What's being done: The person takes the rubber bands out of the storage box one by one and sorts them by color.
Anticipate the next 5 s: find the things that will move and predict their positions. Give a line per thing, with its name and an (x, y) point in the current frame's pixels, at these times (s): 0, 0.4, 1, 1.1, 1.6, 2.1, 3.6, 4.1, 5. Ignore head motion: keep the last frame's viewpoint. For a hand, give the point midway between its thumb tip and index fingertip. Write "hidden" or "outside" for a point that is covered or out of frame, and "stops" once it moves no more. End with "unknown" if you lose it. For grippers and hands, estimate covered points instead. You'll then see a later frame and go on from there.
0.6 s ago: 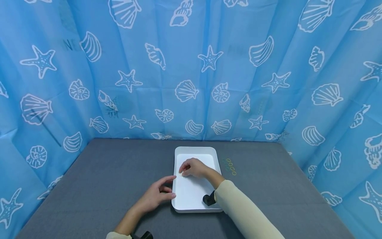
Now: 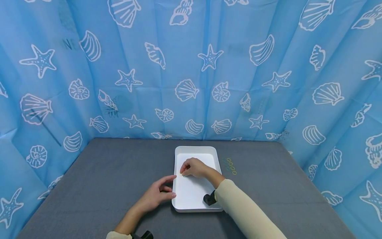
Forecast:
yellow rubber band: (181, 175) (181, 175) (183, 173) (184, 172) (188, 166) (202, 158) (234, 175) stops
right hand: (186, 174) (186, 174) (187, 172) (187, 171) (192, 164) (205, 156) (238, 174) stops

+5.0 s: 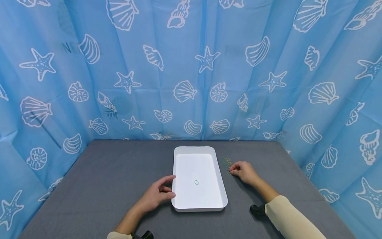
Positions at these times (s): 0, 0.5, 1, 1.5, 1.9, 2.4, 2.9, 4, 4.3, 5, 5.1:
right hand: (235, 172) (240, 173) (239, 174) (238, 174) (237, 170) (228, 160) (214, 160) (199, 179) (200, 182) stops

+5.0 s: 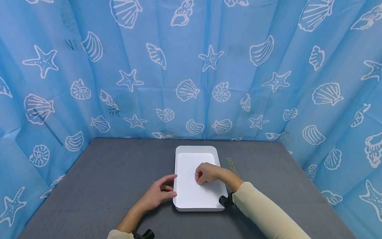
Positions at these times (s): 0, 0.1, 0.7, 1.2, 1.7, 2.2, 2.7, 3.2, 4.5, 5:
blue-green rubber band: (198, 183) (198, 182) (197, 183) (198, 182) (202, 172) (215, 166) (226, 171) (230, 173) (231, 172) (233, 167)
right hand: (202, 183) (202, 182) (201, 183) (202, 182) (206, 171) (219, 166) (230, 169) (235, 172) (235, 171) (238, 167)

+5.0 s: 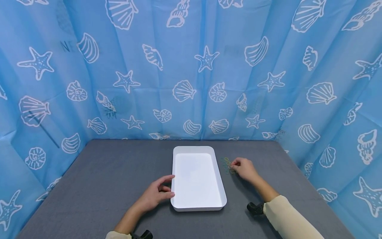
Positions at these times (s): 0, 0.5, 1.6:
blue-green rubber band: (230, 167) (233, 169) (236, 175)
right hand: (235, 166) (238, 167) (241, 174)

